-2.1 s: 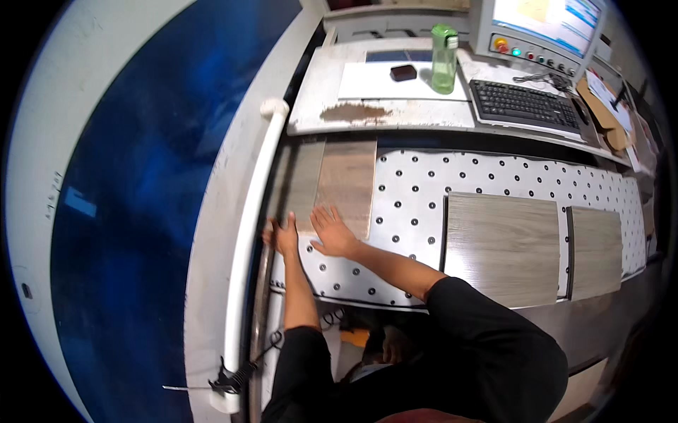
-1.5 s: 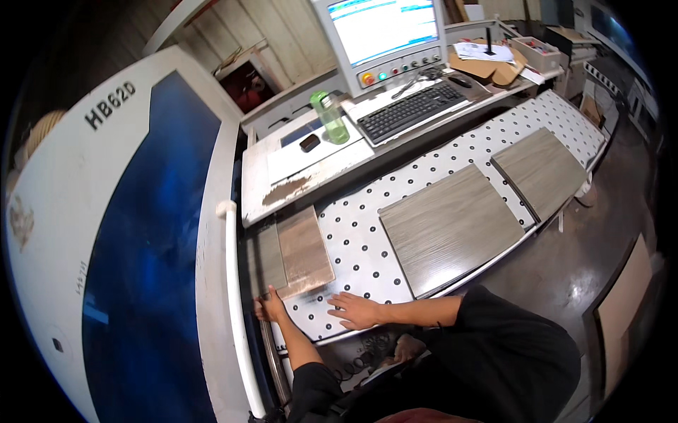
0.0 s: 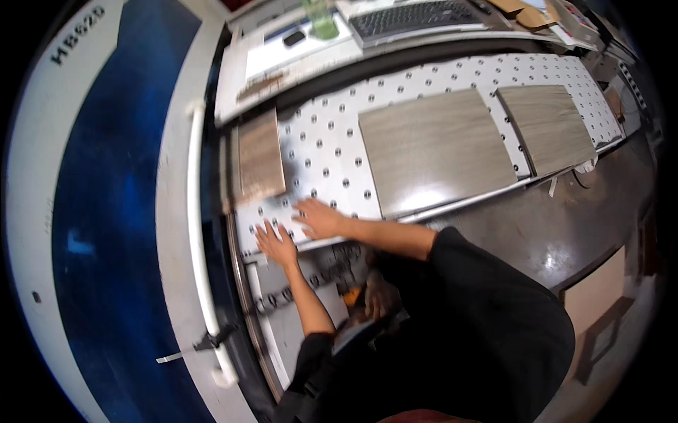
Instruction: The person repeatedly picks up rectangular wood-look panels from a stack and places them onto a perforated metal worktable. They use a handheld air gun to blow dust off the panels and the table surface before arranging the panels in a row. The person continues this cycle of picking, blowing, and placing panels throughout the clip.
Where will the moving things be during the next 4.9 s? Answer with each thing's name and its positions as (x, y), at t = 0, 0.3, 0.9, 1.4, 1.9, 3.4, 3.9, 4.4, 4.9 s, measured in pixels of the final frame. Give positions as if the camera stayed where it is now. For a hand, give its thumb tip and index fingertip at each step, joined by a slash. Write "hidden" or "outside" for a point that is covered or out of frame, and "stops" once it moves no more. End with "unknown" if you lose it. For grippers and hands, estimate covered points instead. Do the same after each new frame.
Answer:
black air blow gun: (210, 341) (210, 341) (210, 341) (210, 341) (211, 346) (355, 274) (220, 330) (332, 287) (377, 224)
left hand: (280, 226)/(264, 221) (283, 228)/(267, 223) (283, 227)/(269, 222) (273, 278)/(264, 270) (223, 326)/(202, 358) (366, 273)/(365, 269) (227, 310)/(232, 302) (342, 282)/(342, 277) (393, 233)/(355, 199)
right hand: (306, 231)/(295, 218) (308, 231)/(296, 218) (312, 230)/(317, 228) (315, 232)/(325, 231) (311, 224)/(326, 227) (384, 154)/(400, 162) (378, 157)/(394, 164) (375, 166)/(375, 166) (354, 238)/(352, 210)

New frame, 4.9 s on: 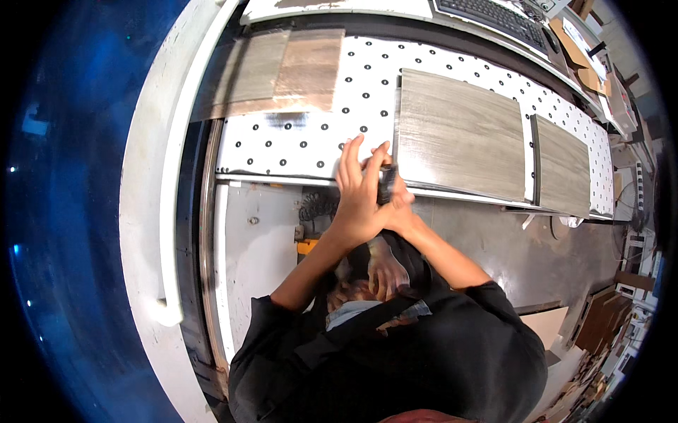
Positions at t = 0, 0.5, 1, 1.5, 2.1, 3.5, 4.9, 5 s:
black air blow gun: (387, 182) (407, 176) (389, 143) (231, 170) (252, 198) (174, 285) stops
grey wood-look panel: (244, 70) (265, 65) (304, 105) (304, 105) (304, 105) (317, 105) (554, 171) (556, 171)
left hand: (412, 198)/(383, 146) (305, 96)/(289, 81) (381, 190)/(362, 139) (240, 169)/(248, 179) (262, 207)/(255, 217) (250, 136)/(235, 123) (362, 154)/(351, 129) (349, 151)/(336, 128)
right hand: (361, 187)/(370, 157) (408, 202)/(392, 197) (368, 153)/(368, 149) (379, 135)/(380, 125) (412, 120)/(407, 120) (341, 158)/(363, 137) (550, 205)/(555, 216) (553, 203)/(557, 216)

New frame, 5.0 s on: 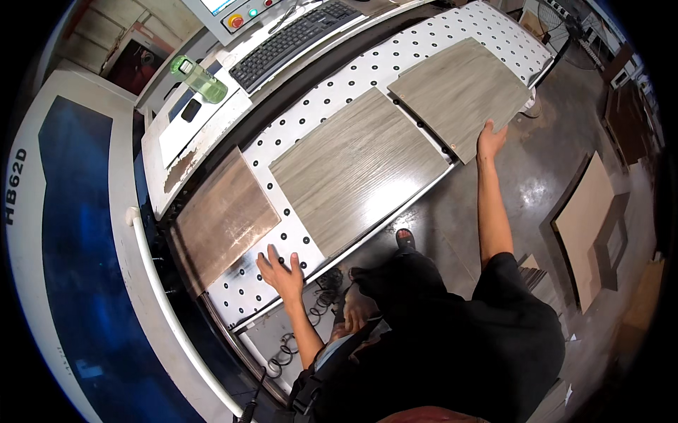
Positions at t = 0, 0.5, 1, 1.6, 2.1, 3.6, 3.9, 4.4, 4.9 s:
grey wood-look panel: (462, 96) (464, 89) (471, 85) stops
grey wood-look panel: (357, 168) (357, 168) (357, 168) (350, 166) (327, 179) (192, 244) stops
brown wooden board: (224, 219) (224, 219) (224, 219) (215, 228) (204, 243) (206, 235) stops
left hand: (292, 255)/(269, 247) (293, 255)/(271, 249) (294, 254)/(274, 249) (248, 243)/(223, 252) (227, 265)/(205, 269) (223, 253)/(209, 270) (215, 261)/(202, 274) stops
right hand: (488, 120)/(504, 123) (494, 110)/(510, 117) (500, 107)/(515, 115) (415, 140)/(419, 121) (391, 148)/(397, 129) (294, 280)/(279, 259) (295, 280)/(279, 260) (263, 254)/(247, 227) (255, 247)/(241, 225)

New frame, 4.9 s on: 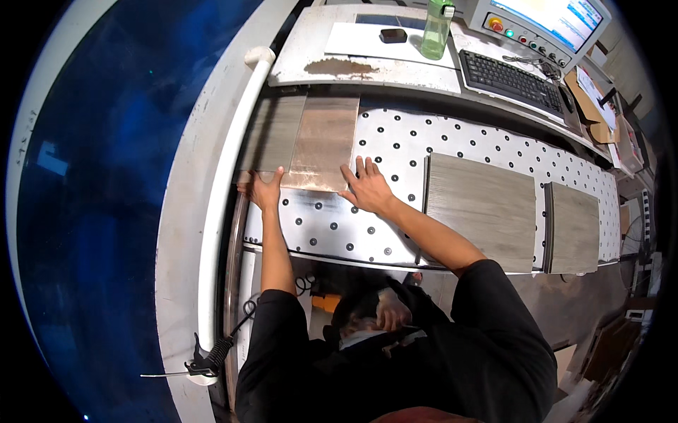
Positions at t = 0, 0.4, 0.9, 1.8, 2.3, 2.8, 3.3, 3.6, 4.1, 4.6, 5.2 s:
black air blow gun: (206, 365) (206, 365) (206, 365) (206, 365) (206, 365) (206, 365) (206, 365) (206, 365) (196, 358) (280, 295) (372, 277)
grey wood-look panel: (270, 134) (263, 133) (268, 132) (264, 136) (267, 136) (267, 141) (279, 163) stops
left hand: (282, 169)/(248, 169) (276, 172)/(245, 171) (273, 173)/(245, 174) (276, 176)/(243, 178) (284, 167)/(249, 167) (284, 177)/(256, 170) (306, 232)/(289, 219) (299, 271)/(282, 260) (200, 344)/(176, 370) (289, 287)/(291, 270) (385, 283)/(385, 282)
right hand: (342, 193)/(346, 165) (302, 197)/(305, 169) (282, 200)/(287, 168) (284, 198)/(288, 169) (311, 219)/(304, 201) (332, 246)/(326, 226) (330, 245)/(324, 226) (330, 244)/(325, 225) (329, 245)/(323, 227) (354, 229)/(347, 223) (480, 212)/(477, 207)

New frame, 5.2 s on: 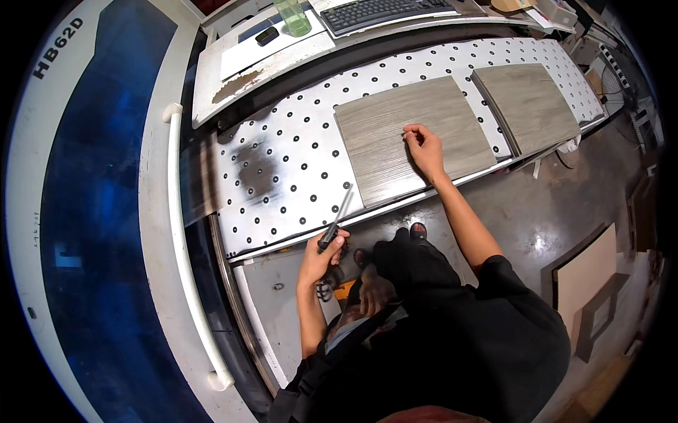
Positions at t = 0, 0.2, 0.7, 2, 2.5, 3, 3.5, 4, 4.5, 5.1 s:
black air blow gun: (328, 237) (310, 235) (339, 251) (364, 249) (363, 242) (340, 223) (389, 171) (376, 201) (349, 187) (237, 257)
grey wood-look panel: (193, 175) (193, 175) (193, 175) (193, 175) (193, 175) (193, 175) (193, 175) (223, 157) (226, 183) (226, 183)
left hand: (341, 236)/(346, 236) (326, 234)/(334, 232) (353, 254)/(358, 247) (378, 258)/(384, 248) (375, 252)/(380, 240) (358, 222)/(351, 207) (338, 198)/(305, 174) (262, 172)/(246, 168) (332, 220)/(306, 198) (240, 257)/(249, 258)
right hand: (410, 133)/(406, 130) (408, 134)/(405, 131) (389, 152)/(386, 134) (389, 154)/(387, 135) (389, 154)/(387, 136) (376, 200)/(364, 168) (377, 183)/(377, 183) (370, 216)/(369, 218) (336, 199)/(341, 198) (323, 195)/(315, 177)

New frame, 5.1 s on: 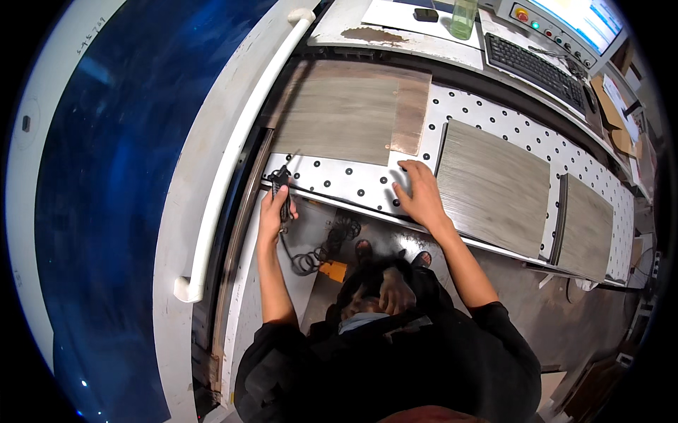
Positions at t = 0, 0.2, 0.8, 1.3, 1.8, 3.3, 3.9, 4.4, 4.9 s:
black air blow gun: (281, 185) (232, 192) (203, 268) stops
grey wood-look panel: (335, 119) (335, 119) (335, 119) (348, 117) (338, 115) (585, 239) (585, 230) (592, 231) (592, 231)
grey wood-look panel: (494, 187) (494, 187) (494, 187) (494, 187) (494, 187) (494, 187) (494, 187) (489, 190) (470, 176)
brown wooden board: (409, 109) (409, 109) (409, 109) (409, 109) (409, 109) (409, 109) (409, 109) (391, 87) (344, 84)
left hand: (285, 187)/(291, 192) (243, 202)/(243, 204) (260, 229)/(239, 216) (294, 142)/(278, 127) (281, 142)/(268, 128) (469, 251)/(481, 235) (354, 148)/(331, 129) (338, 137)/(311, 126) (317, 134)/(293, 123)
right hand: (398, 185)/(402, 165) (416, 186)/(417, 171) (401, 189)/(405, 168) (356, 168)/(381, 151) (336, 175)/(362, 153) (573, 266)/(579, 279) (574, 253)/(578, 278) (528, 225)/(543, 217) (510, 210)/(526, 201)

